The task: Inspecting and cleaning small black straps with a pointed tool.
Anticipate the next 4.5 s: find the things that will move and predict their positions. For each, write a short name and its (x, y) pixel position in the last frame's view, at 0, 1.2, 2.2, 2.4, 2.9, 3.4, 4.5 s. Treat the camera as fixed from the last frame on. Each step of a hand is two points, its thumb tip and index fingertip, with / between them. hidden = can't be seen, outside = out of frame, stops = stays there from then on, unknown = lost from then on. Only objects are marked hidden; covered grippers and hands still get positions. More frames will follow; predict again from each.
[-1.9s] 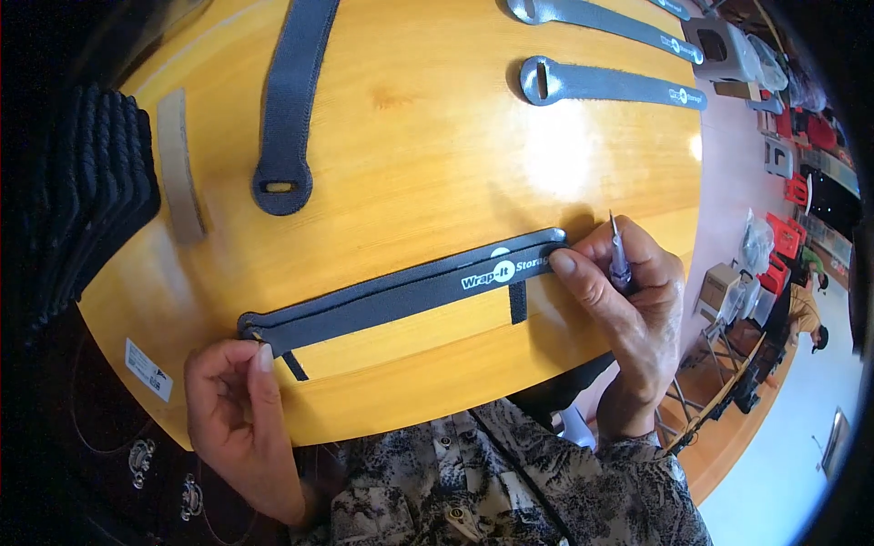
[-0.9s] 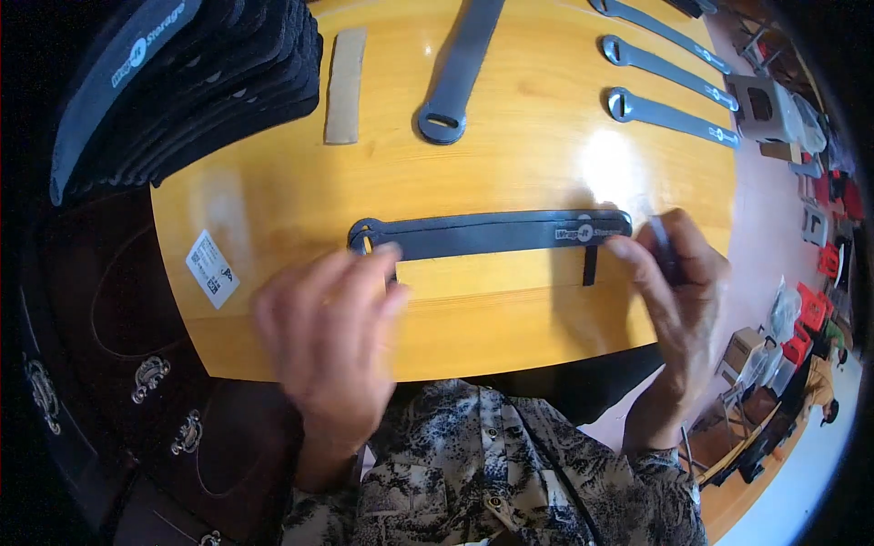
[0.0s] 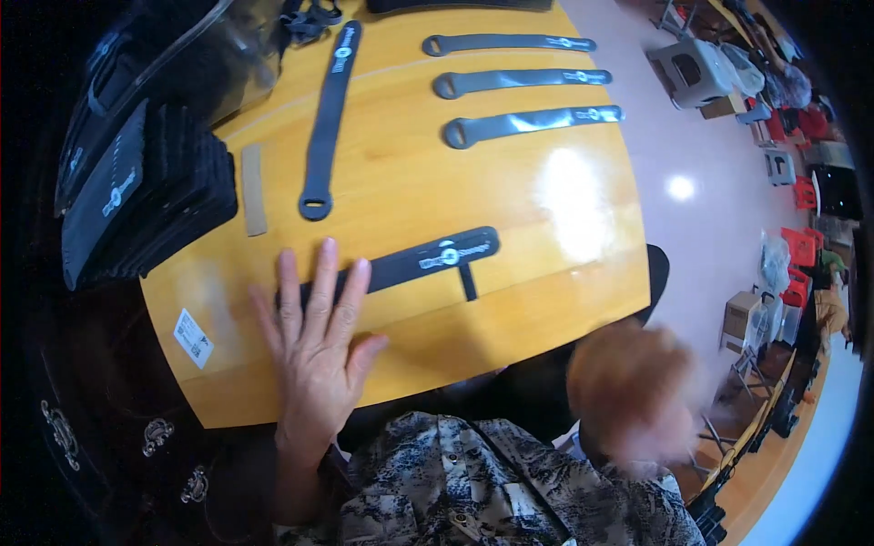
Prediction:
small pointed metal tool: hidden (581, 322) (587, 259) (588, 252) (588, 245) (589, 243) (567, 249)
black logo strap: (535, 121) (455, 348) (418, 312) (416, 298) (412, 292) (413, 291) (388, 292)
left hand: (379, 336)/(364, 264) (366, 371)/(366, 364) (298, 347)/(285, 326) (299, 330)/(287, 316) (302, 323)/(290, 314) (304, 322)/(291, 316) (291, 325)/(279, 317)
right hand: (647, 404)/(602, 429) (538, 335)/(554, 314) (540, 273)/(560, 277) (540, 265)/(559, 268) (538, 259)/(557, 264) (540, 255)/(554, 258) (505, 260)/(525, 265)

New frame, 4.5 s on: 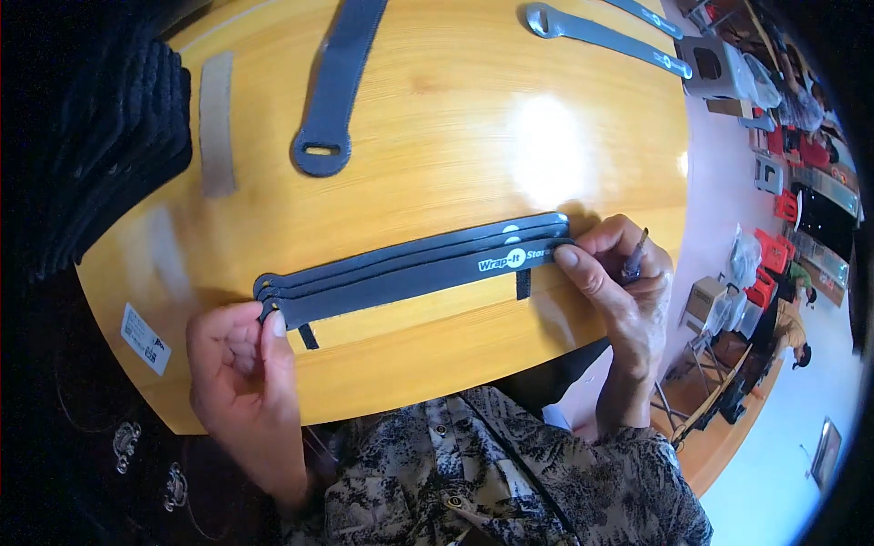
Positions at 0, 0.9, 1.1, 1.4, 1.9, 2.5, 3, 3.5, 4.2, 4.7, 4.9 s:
small pointed metal tool: (635, 257) (619, 245) (618, 241) (615, 223) (439, 258) (423, 233) (494, 227) (615, 43) (566, 376) (624, 307) (629, 307)
black logo strap: (613, 41) (613, 41) (613, 41) (613, 41) (613, 41) (613, 41) (613, 41) (601, 36) (525, 349) (446, 334) (445, 324)
left hand: (272, 321)/(255, 314) (267, 323)/(256, 320) (267, 327)/(261, 319) (267, 320)/(268, 310) (381, 348)/(357, 266) (368, 332)/(354, 252) (370, 340)/(358, 259) (465, 340)/(482, 242) (452, 381)/(472, 358) (322, 384)/(338, 355) (326, 382)/(316, 360)
right hand: (561, 252)/(579, 260) (553, 249)/(577, 257) (553, 245)/(577, 250) (558, 238)/(574, 240) (456, 277)/(482, 260) (433, 255)/(459, 237) (499, 246)/(516, 220) (603, 46)/(605, 32) (551, 360)/(561, 341) (577, 309)/(575, 298) (580, 302)/(579, 294)

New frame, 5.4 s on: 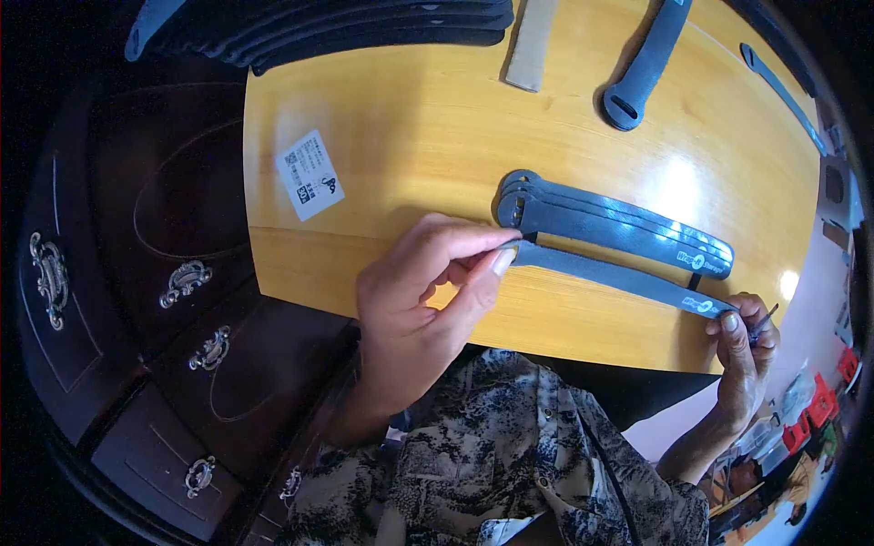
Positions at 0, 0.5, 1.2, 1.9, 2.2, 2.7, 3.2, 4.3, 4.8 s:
small pointed metal tool: (761, 325) (766, 317) (766, 313) (757, 305) (755, 310) (749, 304) (743, 298) (771, 312) (679, 249)
black logo strap: (621, 277) (620, 262) (619, 258) (605, 253) (613, 254) (609, 253) (611, 254) (619, 237) (619, 237)
left hand: (501, 264)/(505, 233) (509, 236)/(497, 212) (507, 230)/(494, 212) (481, 224)/(469, 214) (487, 228)/(476, 225) (482, 225)/(471, 225) (478, 226)/(470, 221) (521, 251)/(538, 212) (577, 300)/(630, 236)
right hand: (727, 311)/(726, 315) (729, 305)/(733, 318) (730, 299)/(730, 311) (711, 286)/(716, 297) (712, 287)/(719, 303) (708, 283)/(713, 298) (707, 280)/(715, 305) (726, 282)/(731, 297) (668, 248)/(677, 247)

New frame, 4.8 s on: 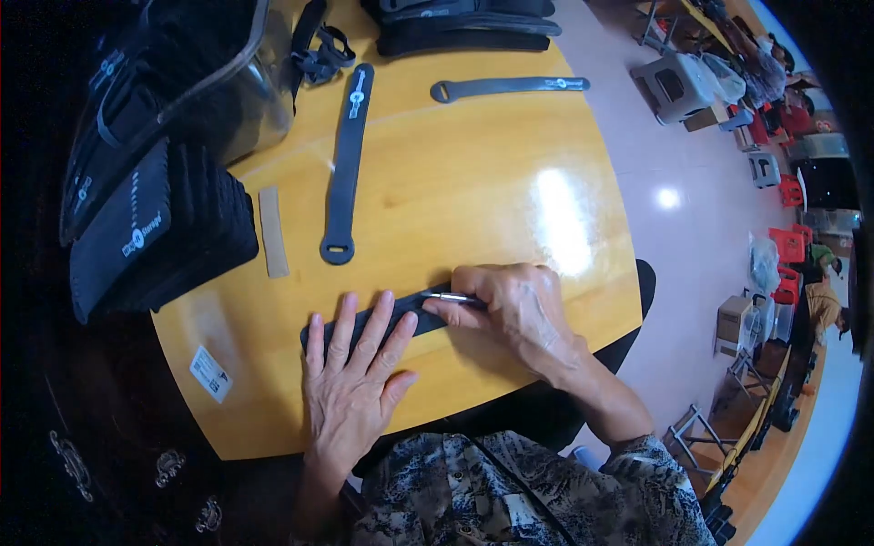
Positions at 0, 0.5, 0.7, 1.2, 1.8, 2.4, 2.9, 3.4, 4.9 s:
small pointed metal tool: (455, 298) (470, 283) (506, 158) (471, 82) (604, 229) (524, 365) (560, 323) (572, 298) (569, 284)
black logo strap: (512, 85) (512, 85) (512, 85) (499, 86) (573, 239) (463, 385) (438, 375) (416, 347) (412, 340)
left hand: (410, 378)/(410, 315) (411, 375)/(404, 309) (437, 374)/(445, 303) (450, 358)/(464, 293) (390, 384)/(388, 317) (393, 403)/(389, 392) (345, 401)/(351, 387) (330, 375)/(316, 364) (329, 365)/(311, 361)
right hand: (438, 306)/(459, 294) (452, 293)/(490, 288) (497, 175)/(522, 180) (483, 95)/(490, 90) (571, 251)/(577, 240) (511, 387)/(521, 367) (529, 354)/(537, 342) (533, 322)/(554, 316) (531, 302)/(549, 306)

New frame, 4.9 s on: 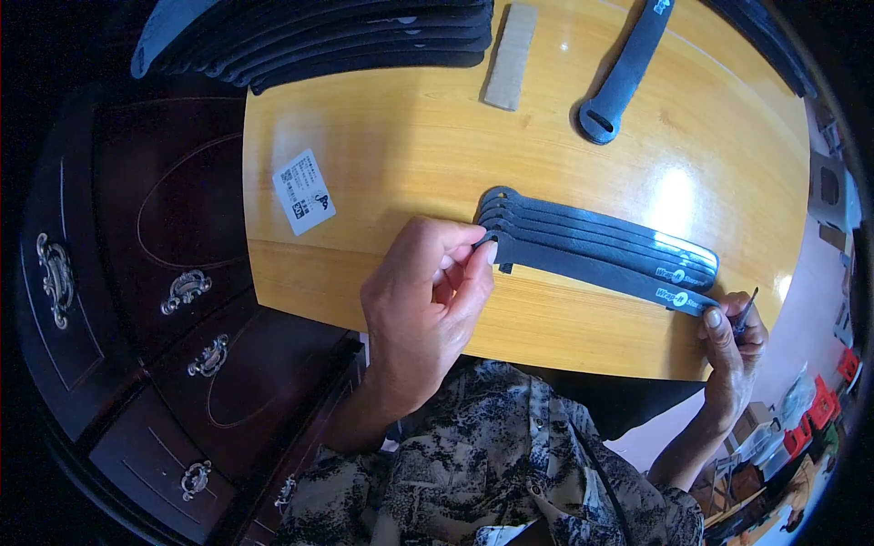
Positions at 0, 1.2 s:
left hand: (488, 250)/(472, 234) (469, 242)/(461, 255)
right hand: (710, 308)/(713, 320) (696, 297)/(704, 309)

